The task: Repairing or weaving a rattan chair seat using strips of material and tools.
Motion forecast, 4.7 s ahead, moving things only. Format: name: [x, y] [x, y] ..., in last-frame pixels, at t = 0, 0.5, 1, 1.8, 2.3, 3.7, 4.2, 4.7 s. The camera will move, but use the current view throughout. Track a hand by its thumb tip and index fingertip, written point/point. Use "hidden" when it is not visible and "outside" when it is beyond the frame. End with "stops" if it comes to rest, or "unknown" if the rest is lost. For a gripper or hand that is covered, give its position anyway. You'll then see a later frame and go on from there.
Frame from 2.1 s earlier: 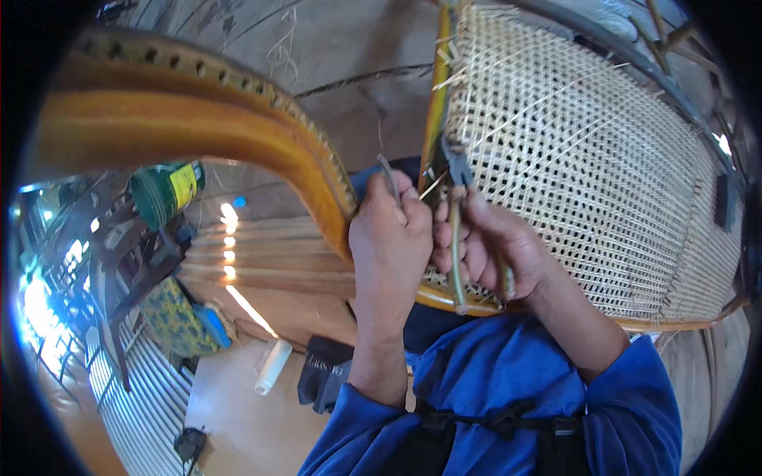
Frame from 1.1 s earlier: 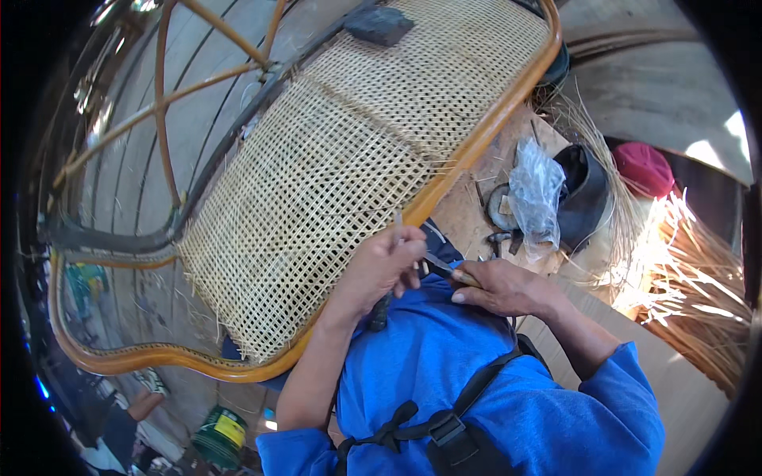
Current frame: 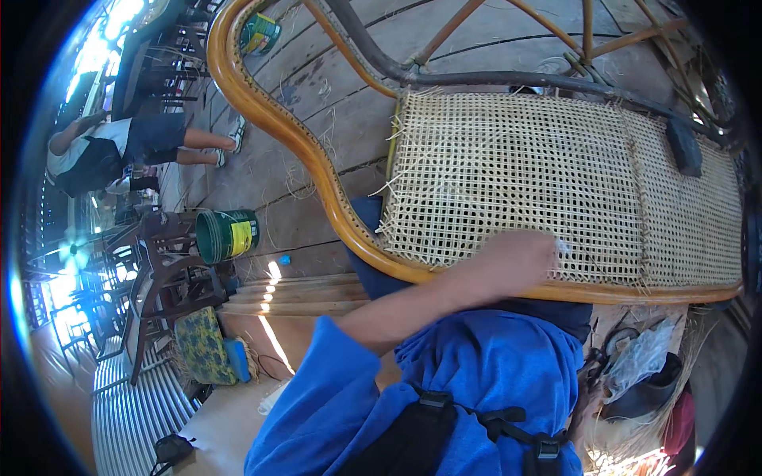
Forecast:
small knife with black wrapped handle: [557, 248] [384, 186] [372, 178] [339, 193] [334, 184] [379, 181] [377, 198] [333, 238]
left hand: [550, 263]/[540, 255] [389, 190]/[380, 193] [375, 178]/[365, 185] [392, 182]/[386, 188] [394, 176]/[383, 179] [384, 186]/[374, 192] [399, 178]/[397, 190] [331, 199]/[344, 211]
right hand: [583, 380]/[590, 376] [601, 333]/[604, 327] [408, 172]/[402, 168] [418, 182]/[420, 178] [416, 178]/[414, 172] [421, 153]/[422, 150] [421, 149]/[423, 148] [619, 265]/[610, 270]

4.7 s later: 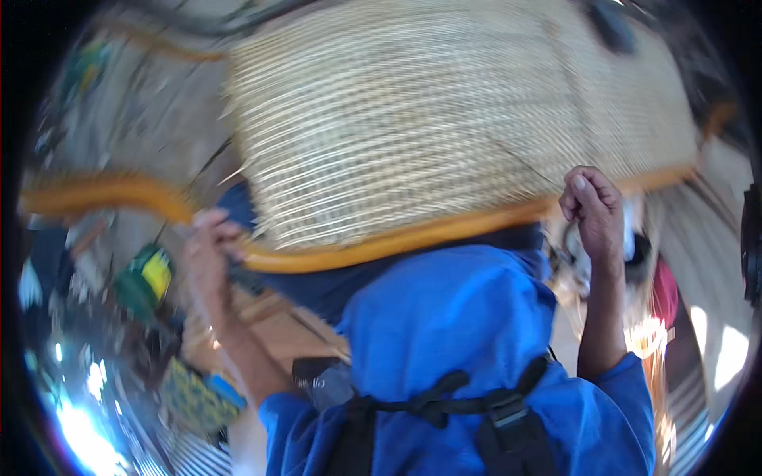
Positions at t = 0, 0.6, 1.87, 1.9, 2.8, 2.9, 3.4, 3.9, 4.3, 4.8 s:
small knife with black wrapped handle: [226, 256] [219, 254] [252, 184] [252, 186] [271, 206] [261, 208] [256, 221] [268, 229] stops
dark metal snips with looped handle: hidden [538, 276] [343, 190] [340, 191] [396, 209] [389, 216] [371, 225] [360, 221] [356, 222] [349, 222]
left hand: [202, 215]/[224, 216] [217, 196]/[228, 214] [255, 184]/[258, 197] [255, 184]/[258, 197] [276, 210]/[265, 215] [269, 210]/[265, 216] [259, 214]/[260, 227] [268, 226]/[267, 230] stops
right hand: [578, 176]/[567, 181] [537, 293]/[540, 290] [299, 187]/[345, 205] [292, 188]/[338, 203] [351, 215]/[396, 223] [343, 215]/[384, 231] [321, 224]/[368, 242] [308, 228]/[360, 239] [304, 231]/[353, 233] [296, 232]/[338, 229]

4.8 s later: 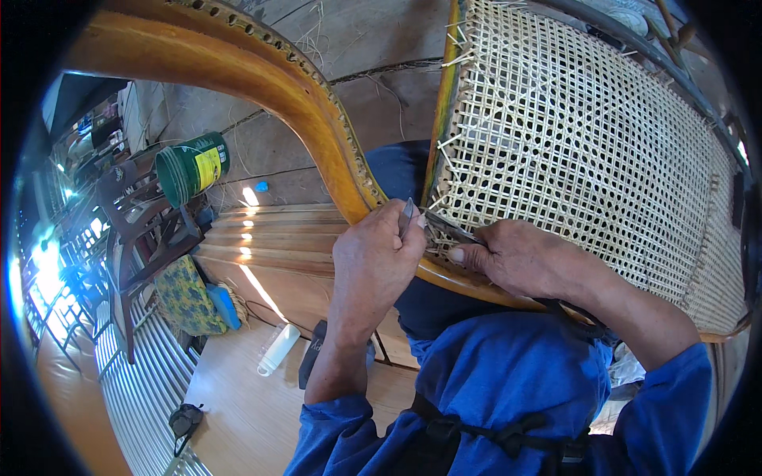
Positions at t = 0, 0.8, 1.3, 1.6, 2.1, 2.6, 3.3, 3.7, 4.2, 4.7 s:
small knife with black wrapped handle: [406, 221] [406, 232] [404, 237] [404, 238] [407, 236] [410, 241] [381, 205] [407, 77] [415, 95] [426, 96]
dark metal snips with looped handle: [506, 262] [525, 268] [508, 267] [507, 266] [521, 269] [516, 271] [525, 264] [565, 183] [546, 157] [540, 148]
left hand: [414, 218]/[406, 220] [416, 230]/[411, 235] [415, 232]/[412, 227] [417, 233]/[415, 230] [416, 234]/[410, 225] [418, 240]/[412, 239] [406, 199]/[397, 208] [436, 77]/[424, 71] [436, 88]/[432, 85] [438, 93]/[433, 91]
right hand: [454, 248]/[485, 257] [481, 260]/[513, 272] [461, 261]/[487, 263] [464, 264]/[494, 271] [479, 270]/[512, 277] [467, 269]/[496, 267] [485, 263]/[507, 264] [523, 142]/[553, 198] [494, 118]/[531, 164] [486, 114]/[517, 150]

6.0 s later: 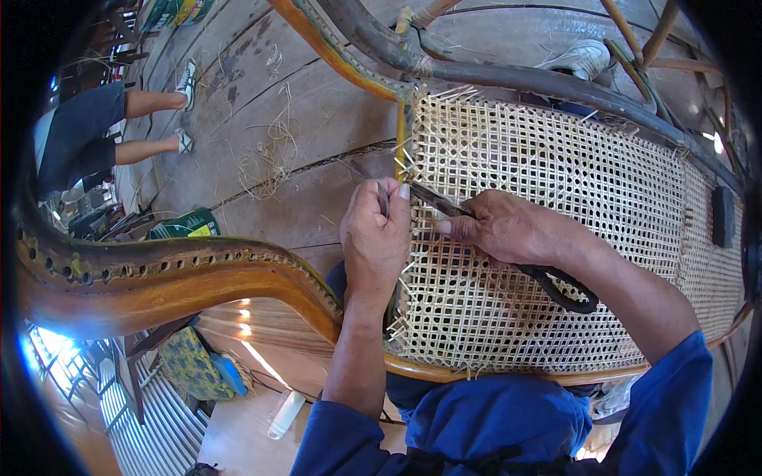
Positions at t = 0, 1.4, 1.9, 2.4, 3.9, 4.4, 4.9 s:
small knife with black wrapped handle: [383, 202] [372, 193] [359, 212] [383, 212] [386, 178] [380, 194] [353, 215]
dark metal snips with looped handle: [500, 242] [505, 248] [505, 257] [497, 252] [491, 249] [470, 254] [477, 277]
left hand: [399, 191]/[394, 193] [397, 175]/[389, 182] [379, 190]/[380, 184] [412, 202]/[409, 186] [410, 167]/[400, 172] [400, 178]/[395, 180] [359, 159]/[356, 163]
right hand: [437, 225]/[485, 249] [448, 213]/[469, 246] [453, 229]/[474, 262] [439, 220]/[457, 256] [434, 203]/[444, 244] [426, 221]/[453, 249] [431, 259]/[453, 281]

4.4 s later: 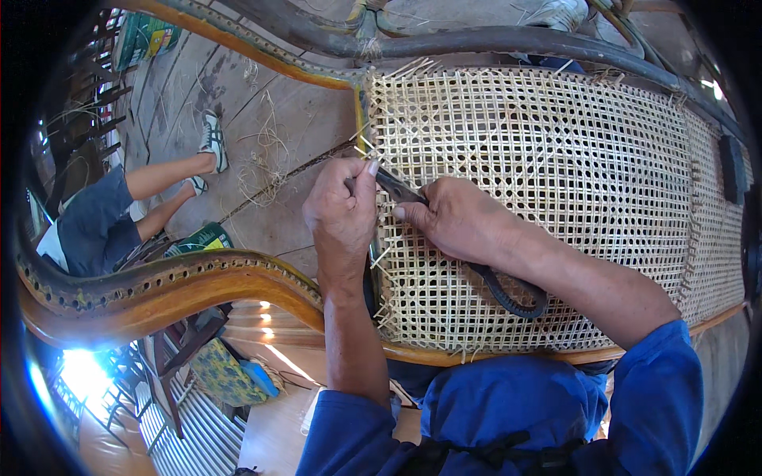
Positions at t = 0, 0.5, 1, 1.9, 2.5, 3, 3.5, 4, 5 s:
small knife with black wrapped handle: [351, 188] [326, 213] [325, 186] [344, 181] [331, 193] [359, 133] [312, 179] [332, 276] [375, 202]
dark metal snips with looped handle: [452, 236] [460, 260] [463, 242] [451, 231] [464, 228] [449, 215] [434, 228] [485, 285] [429, 288]
left hand: [368, 169]/[364, 171] [321, 160]/[322, 163] [341, 140]/[347, 146] [374, 161]/[372, 155] [319, 128]/[326, 129] [378, 132]/[373, 124] [337, 136]/[334, 135] [284, 218]/[300, 211] [397, 196]/[379, 198]
right hand: [400, 208]/[435, 232] [408, 247]/[437, 266] [418, 193]/[426, 234] [397, 208]/[427, 237] [417, 174]/[421, 218] [393, 159]/[402, 197] [383, 196]/[424, 223] [438, 246]/[451, 276] [394, 230]/[389, 260]

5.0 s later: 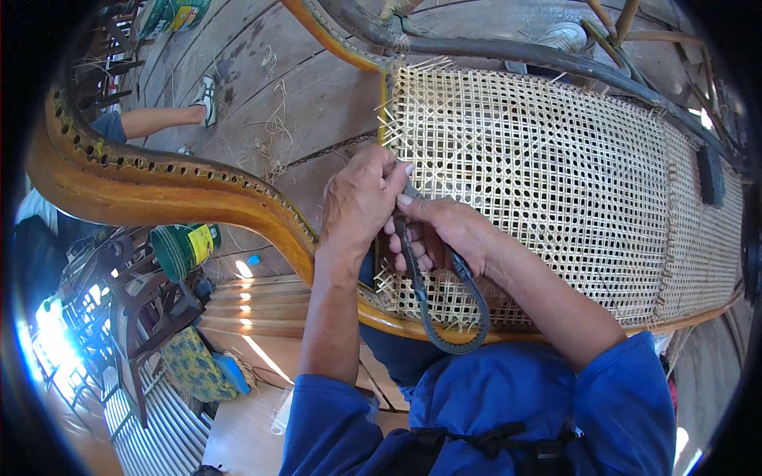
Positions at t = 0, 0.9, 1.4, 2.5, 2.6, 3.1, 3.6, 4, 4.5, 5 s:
small knife with black wrapped handle: [387, 173] [406, 173] [328, 202] [595, 355] [605, 357] [631, 359] [258, 286] [277, 207] [292, 229] [346, 253]
dark metal snips with looped handle: [431, 256] [446, 261] [524, 269] [571, 357] [564, 362] hidden hidden hidden hidden hidden
left hand: [409, 168]/[390, 171] [409, 175]/[396, 166] [349, 168]/[356, 170] [625, 347]/[620, 345] [618, 358]/[614, 361] [643, 372]/[634, 365] [278, 268]/[283, 262] [290, 206]/[276, 209] [303, 225]/[290, 235] [362, 250]/[367, 250]
right hand: [403, 198]/[394, 228] [409, 207]/[411, 242] [500, 255]/[490, 254] [548, 371]/[557, 365] [549, 370]/[565, 362] [571, 348]/[582, 339] [633, 324]/[623, 324] [586, 259]/[583, 250] [468, 230]/[465, 223] [409, 218]/[396, 211]

